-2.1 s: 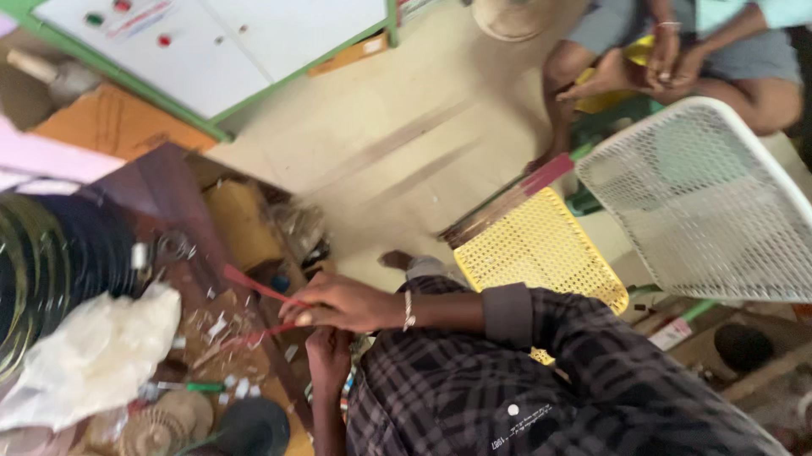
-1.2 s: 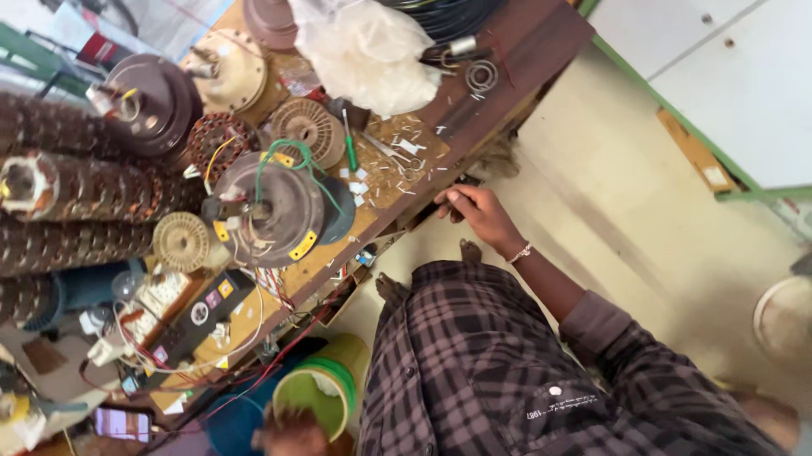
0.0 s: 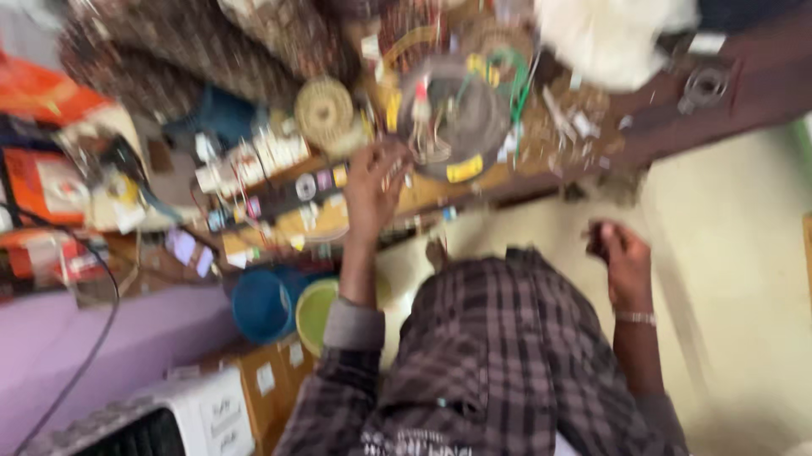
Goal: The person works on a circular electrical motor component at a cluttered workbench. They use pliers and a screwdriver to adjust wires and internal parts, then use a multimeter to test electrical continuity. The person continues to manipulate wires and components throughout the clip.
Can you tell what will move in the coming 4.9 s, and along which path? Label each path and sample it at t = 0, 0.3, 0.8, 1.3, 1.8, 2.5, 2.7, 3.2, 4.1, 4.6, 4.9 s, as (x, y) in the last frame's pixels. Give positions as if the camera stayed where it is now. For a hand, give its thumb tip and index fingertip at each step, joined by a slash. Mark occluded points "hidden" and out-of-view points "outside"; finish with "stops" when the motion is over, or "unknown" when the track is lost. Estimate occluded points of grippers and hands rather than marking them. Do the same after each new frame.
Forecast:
grey ceiling fan motor with yellow tabs: (450, 118) (450, 118) (450, 118) (443, 108) (443, 117) (445, 119) (444, 120) (447, 121) (435, 105) (440, 115) (443, 114)
green-handled screwdriver: (523, 94) (523, 94) (523, 94) (523, 94) (523, 94) (523, 94) (523, 94) (523, 94) (523, 94) (538, 75) (544, 56)
thin red test leads: (276, 251) (271, 241) (277, 242) (288, 244) (292, 249) (289, 254) (290, 255) (300, 255) (293, 255) stops
left hand: (408, 167)/(404, 148) (410, 159)/(410, 145) (418, 159)/(416, 150) (431, 161)/(429, 151) (435, 158)/(437, 149) (424, 161)/(425, 150) (429, 162)/(431, 153) (346, 142)/(361, 141) (433, 130)/(396, 76) (434, 136)/(415, 81) (434, 138)/(418, 89)
right hand: (607, 227)/(595, 224) (594, 243)/(582, 239) (594, 218)/(581, 214) (502, 156)/(491, 156) (481, 140)/(486, 131) (459, 160)/(460, 148) (458, 156)/(459, 144) (561, 186)/(559, 182) (518, 93)/(525, 71) (524, 104)/(532, 82) (535, 112)/(532, 93)

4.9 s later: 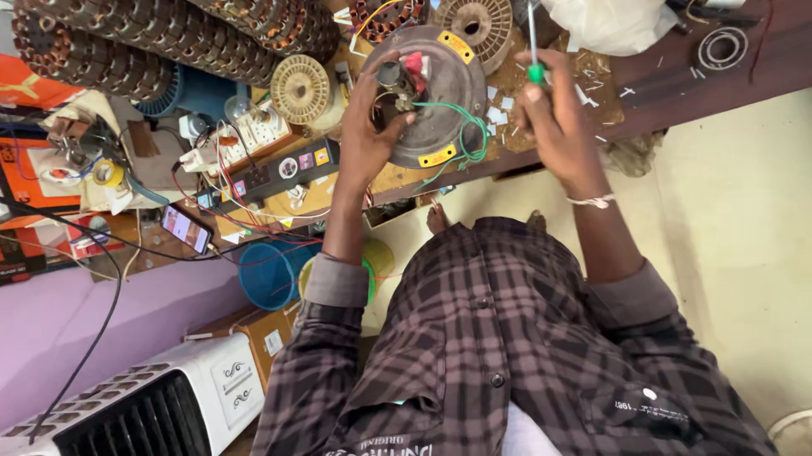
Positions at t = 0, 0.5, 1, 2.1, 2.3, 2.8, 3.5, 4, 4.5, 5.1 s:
grey ceiling fan motor with yellow tabs: (422, 98) (417, 98) (416, 115) (412, 134) (399, 129) (392, 132) (460, 99) (467, 89) (467, 92) (468, 99)
green-handled screwdriver: (534, 63) (347, 90) hidden (433, 210) (434, 213) (434, 214) (529, 150) hidden hidden hidden
left hand: (413, 125)/(392, 69) (414, 125)/(383, 76) (414, 136)/(374, 83) (396, 134)/(378, 116) (388, 137)/(363, 113) (356, 137)/(345, 129) (441, 109)/(425, 68) (441, 104)/(426, 65) (436, 96)/(443, 42) (447, 112)/(434, 75)
right hand: (526, 97)/(524, 74) (422, 100)/(420, 48) unknown

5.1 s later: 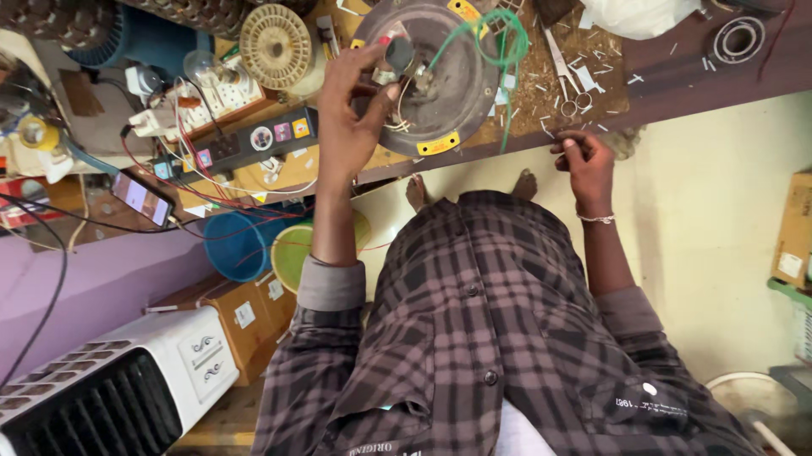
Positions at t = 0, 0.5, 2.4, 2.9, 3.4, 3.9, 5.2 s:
grey ceiling fan motor with yellow tabs: (425, 76) (419, 102) stops
green-handled pliers with tape: hidden hidden hidden hidden (274, 235) (299, 291) (341, 197)
left hand: (397, 92)/(383, 49) (338, 90)/(336, 80) unknown
right hand: (566, 142)/(558, 138) (560, 147)/(553, 143) (543, 236)/(541, 235) (530, 239)/(528, 237) (518, 240)/(515, 238) (490, 235)/(483, 229) (369, 197)/(361, 154)

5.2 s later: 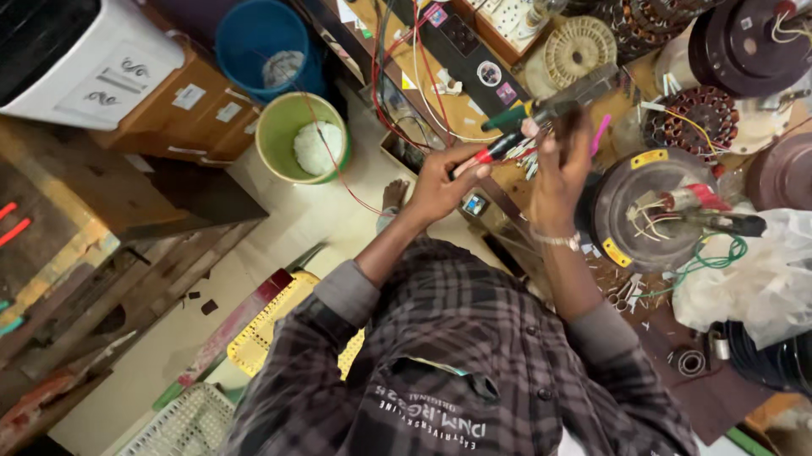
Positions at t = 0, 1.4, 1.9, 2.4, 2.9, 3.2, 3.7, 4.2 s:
grey ceiling fan motor with yellow tabs: (656, 209) (709, 180) (711, 182) (698, 173) (707, 171) (694, 170) (679, 165) (676, 167)
green-handled pliers with tape: (527, 122) (625, 310) (644, 246) (659, 236) (664, 238) (680, 235) (651, 240) (624, 235)
left hand: (487, 169)/(492, 149) (699, 190)/(746, 149) (701, 173)/(744, 146) (687, 168)/(732, 140) (692, 169)/(745, 141) (684, 160)/(726, 132) (704, 169)/(730, 136) (693, 175)/(723, 140)
right hand: (549, 146)/(569, 113) (607, 313)/(598, 296) (616, 292)/(614, 239) (648, 288)/(621, 219) (642, 295)/(618, 229) (660, 289)/(636, 236) (643, 264)/(612, 237) (595, 266)/(587, 234)

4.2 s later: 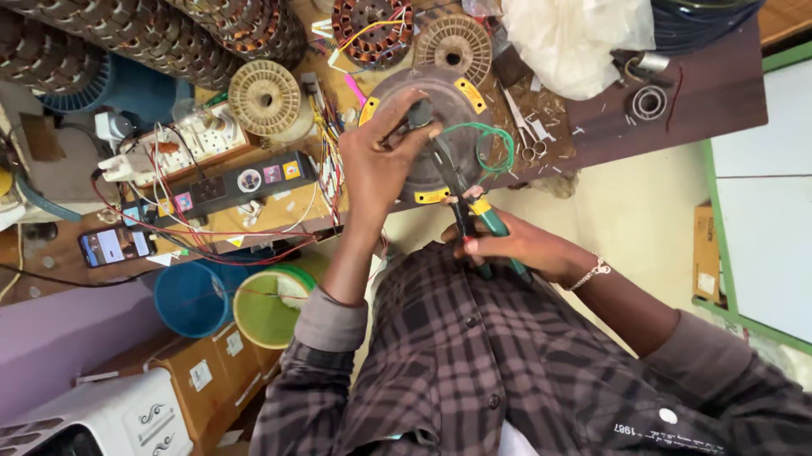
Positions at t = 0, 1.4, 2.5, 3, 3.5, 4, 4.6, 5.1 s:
grey ceiling fan motor with yellow tabs: (425, 134) (411, 138) (405, 145) (399, 141) (409, 136) (413, 155) (443, 143) (464, 137)
green-handled pliers with tape: (464, 200) (473, 202) (481, 210) (492, 201) (500, 207) (522, 202) (523, 217) (567, 194)
left hand: (436, 130)/(418, 94) (438, 137)/(414, 100) (442, 145)/(420, 104) (442, 153)/(428, 100) (457, 158)/(477, 104) (463, 151)/(469, 112) (446, 150)/(430, 107) (438, 143)/(428, 104)
right hand: (468, 250)/(449, 222) (502, 249)/(462, 229) (481, 238)/(468, 241) (509, 231)/(476, 216) (515, 263)/(481, 221) (517, 252)/(521, 223) (532, 274)/(510, 226) (567, 254)/(553, 200)

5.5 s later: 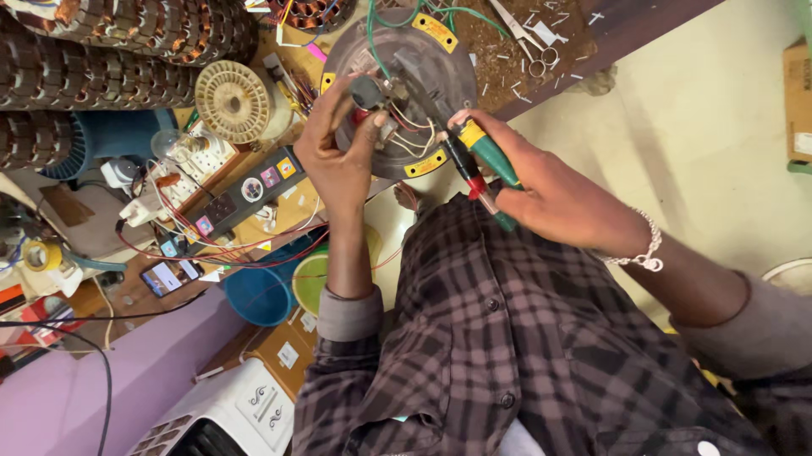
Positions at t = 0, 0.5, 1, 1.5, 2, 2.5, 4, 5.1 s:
grey ceiling fan motor with yellow tabs: (400, 99) (380, 106) (374, 129) (372, 126) (349, 134) hidden (411, 109) (409, 106)
green-handled pliers with tape: (457, 133) (433, 137) (428, 141) (438, 142) (485, 136) (482, 156) (474, 132) (475, 127)
left hand: (382, 117)/(348, 80) (381, 122)/(348, 83) (416, 133)/(370, 82) (401, 132)/(367, 72) (418, 131)/(372, 67) unknown
right hand: (505, 197)/(468, 106) (493, 201)/(452, 112) (451, 192)/(432, 109) (446, 200)/(432, 108) (494, 203)/(516, 197) (473, 224)/(469, 180) (495, 196)/(498, 195) (479, 188)/(490, 194)

